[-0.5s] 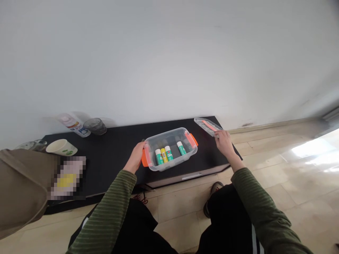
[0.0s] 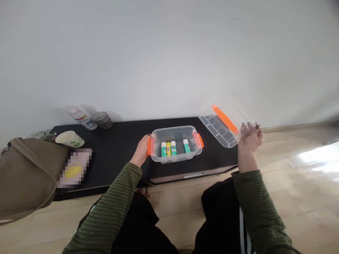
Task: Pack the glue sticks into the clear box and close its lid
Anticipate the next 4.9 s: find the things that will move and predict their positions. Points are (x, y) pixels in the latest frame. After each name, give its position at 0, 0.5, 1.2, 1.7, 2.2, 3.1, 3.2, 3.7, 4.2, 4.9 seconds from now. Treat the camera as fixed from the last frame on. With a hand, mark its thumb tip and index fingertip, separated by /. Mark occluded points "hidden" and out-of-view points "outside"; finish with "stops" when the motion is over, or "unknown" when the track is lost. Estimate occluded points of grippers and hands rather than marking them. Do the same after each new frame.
clear plastic box with orange latches: (175, 145) (177, 146) (179, 148) (179, 148) (178, 148) (180, 147) (180, 147) (180, 148) (180, 150) (177, 163)
clear lid with orange handle: (225, 123) (185, 137) (178, 142) (179, 143) (178, 143) (180, 142) (180, 142) (180, 142) (180, 144) (176, 158)
pale cabinet drawer: (193, 175) (193, 175) (193, 175) (193, 175) (193, 175) (193, 175) (193, 175) (193, 175) (194, 175) (198, 191)
green glue stick: (164, 150) (164, 150) (164, 150) (164, 150) (164, 150) (164, 150) (164, 150) (164, 150) (164, 150) (163, 169)
yellow glue stick: (168, 149) (168, 149) (168, 149) (168, 149) (168, 149) (168, 149) (168, 149) (168, 149) (168, 149) (169, 177)
right hand: (254, 124)/(248, 124) (202, 121)/(201, 123) (195, 125)/(193, 127) (197, 126)/(195, 130) unknown

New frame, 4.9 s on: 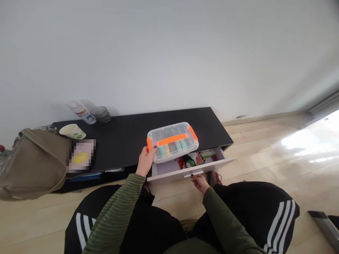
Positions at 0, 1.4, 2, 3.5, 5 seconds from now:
clear plastic box with orange latches: (173, 144) (173, 164) stops
clear lid with orange handle: (172, 140) (173, 162) stops
pale cabinet drawer: (192, 171) (194, 175) (188, 158) (188, 158) (191, 167)
left hand: (156, 147)/(152, 152) (161, 179)/(165, 176) (170, 187)/(174, 187) (168, 169)/(162, 152) (110, 182)/(105, 180)
right hand: (190, 176)/(195, 176) (189, 180)/(192, 180) (182, 169)/(182, 168) (185, 160)/(187, 144) (187, 175)/(190, 177)

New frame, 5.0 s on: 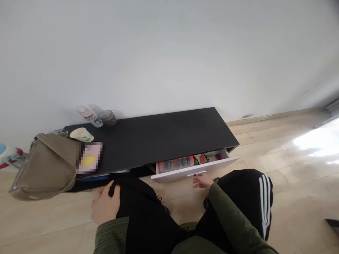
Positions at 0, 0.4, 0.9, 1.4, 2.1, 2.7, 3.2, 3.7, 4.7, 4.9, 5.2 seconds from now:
clear plastic box with orange latches: (176, 165) (178, 178) (189, 180) (199, 158) (178, 132) (179, 132) (178, 131) (168, 125) (157, 120) stops
clear lid with orange handle: (176, 163) (178, 175) (188, 176) (199, 155) (179, 131) (179, 130) (179, 130) (211, 112) (209, 121) stops
pale cabinet drawer: (195, 170) (199, 194) (199, 194) (195, 180) (192, 164) stops
green glue stick: hidden hidden hidden (185, 161) (151, 130) stops
yellow glue stick: hidden hidden hidden (189, 159) (155, 128) stops
green glue stick: hidden hidden hidden (194, 160) (176, 135) (176, 135) (176, 135) (176, 135) (164, 118) (162, 115) (167, 134)
green glue stick: hidden hidden hidden (198, 158) (179, 127) (179, 127) (179, 127) (179, 127) (163, 111) (161, 108) (164, 124)
left hand: (116, 184)/(111, 182) (115, 187)/(109, 184) (157, 205)/(159, 210) (169, 187)/(172, 191) (159, 129)/(160, 131) (156, 130)/(159, 134) (156, 129)/(159, 134) (146, 127)/(149, 128) (166, 134)/(163, 136) (161, 130)/(160, 133) (163, 128)/(162, 120)
right hand: (191, 177)/(194, 179) (194, 171)/(196, 169) (198, 173)/(202, 169) (217, 148)/(217, 145) (194, 127)/(194, 127) (197, 124)/(196, 126) (193, 121)/(191, 118) (217, 116)/(219, 112) unknown

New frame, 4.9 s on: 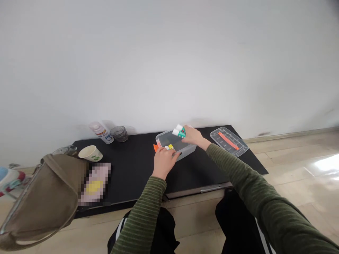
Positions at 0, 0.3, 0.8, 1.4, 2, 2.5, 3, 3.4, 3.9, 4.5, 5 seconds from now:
green glue stick: (167, 148) (167, 148) (167, 148) (167, 148) (167, 148) (164, 149) (188, 151) (201, 164) (218, 151) (214, 154) (213, 157)
yellow glue stick: (171, 147) (171, 147) (171, 147) (171, 147) (171, 147) (179, 146) (187, 144) (200, 158) (220, 148) (219, 151) (220, 152)
green glue stick: (180, 134) (189, 159) (200, 153) (211, 149) (217, 148) stops
green glue stick: (183, 129) (190, 151) (203, 146) (214, 146) (219, 145) stops
yellow glue stick cap: (171, 146) (171, 146) (171, 146) (171, 146) (171, 146) (177, 145) (184, 143) (191, 150) (198, 157) (201, 152) (200, 152)
white glue stick cap: (166, 147) (166, 147) (166, 147) (166, 147) (166, 147) (163, 149) (181, 150) (188, 152) (196, 154) (203, 155) (205, 156)
left hand: (179, 153)/(177, 155) (184, 152)/(182, 141) (189, 145)/(188, 146) (208, 158)/(206, 153) (202, 163)/(202, 156) (185, 163)/(186, 155) (177, 145)/(186, 149) (193, 153)/(194, 160) (199, 159)/(195, 158) (200, 160)/(199, 152) (192, 158)/(188, 147)
right hand: (184, 140)/(185, 131) (190, 159)/(187, 149) (206, 151)/(202, 145) (212, 153)/(216, 147) (179, 142)/(176, 140) (166, 154)/(168, 153) (188, 155)/(187, 145) (204, 166)/(202, 160) (217, 158)/(221, 152) (215, 157)/(217, 152) (213, 158)/(213, 151)

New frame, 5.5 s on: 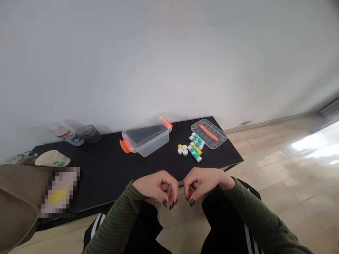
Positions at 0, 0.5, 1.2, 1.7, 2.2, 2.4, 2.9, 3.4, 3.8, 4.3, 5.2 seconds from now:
green glue stick: (194, 154) (194, 154) (192, 151) (182, 150) (178, 150) (178, 150) (181, 155) (190, 148) (189, 153) stops
yellow glue stick: (197, 149) (197, 149) (197, 149) (197, 149) (197, 149) (197, 149) (197, 149) (197, 149) (195, 146) (193, 147) (182, 148)
white glue stick cap: (180, 151) (180, 151) (179, 151) (174, 142) (172, 145) (172, 145) (180, 149) (188, 145) stops
left hand: (172, 201)/(172, 202) (167, 142)/(173, 162) (179, 153)/(179, 151) (173, 142)/(173, 141) (173, 145)/(173, 143) (173, 146)/(173, 143) (181, 149)/(180, 146) (185, 158)/(188, 152) (179, 153)/(181, 144) (177, 148)/(177, 144) (177, 145)/(177, 142)
right hand: (191, 205)/(190, 202) (194, 140)/(196, 159) (193, 157)/(196, 155) (185, 157)/(186, 154) (183, 157)/(183, 153) (182, 157)/(182, 153) (184, 162)/(187, 163) (192, 155)/(196, 154) (196, 148)/(198, 148) (196, 151)/(198, 152) (187, 154)/(185, 150)

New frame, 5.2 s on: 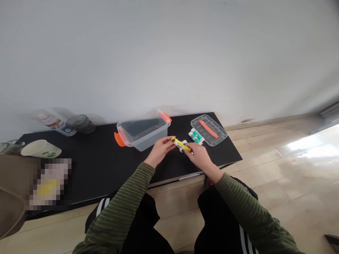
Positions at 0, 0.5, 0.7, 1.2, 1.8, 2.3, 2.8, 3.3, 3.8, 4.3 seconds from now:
yellow glue stick: (182, 145) (183, 146) (191, 141) (192, 146) (193, 149) stops
green glue stick: (195, 138) (195, 138) (195, 138) (195, 138) (192, 139) (188, 136) (181, 143) (181, 143) (189, 139) (192, 139)
yellow glue stick cap: (174, 140) (176, 141) (185, 136) (189, 142) stops
white glue stick cap: (181, 150) (181, 150) (181, 150) (182, 150) (180, 151) (170, 139) (171, 139) (171, 140) (181, 135) (188, 134)
left hand: (176, 140)/(176, 138) (180, 143)/(179, 140) (182, 148)/(181, 143) (182, 153)/(182, 150) (180, 154)/(180, 151) (171, 139)/(170, 139) (170, 139)/(170, 137) (172, 140)/(173, 138) (180, 142)/(178, 136) (178, 148)/(178, 146)
right hand: (186, 150)/(184, 146) (186, 151)/(186, 151) (193, 145)/(194, 144) (194, 149)/(196, 150) (196, 145)/(197, 143) (193, 143)/(194, 140) (187, 149)/(185, 143) (188, 149)/(185, 142) (194, 145)/(193, 141) (202, 143)/(205, 141)

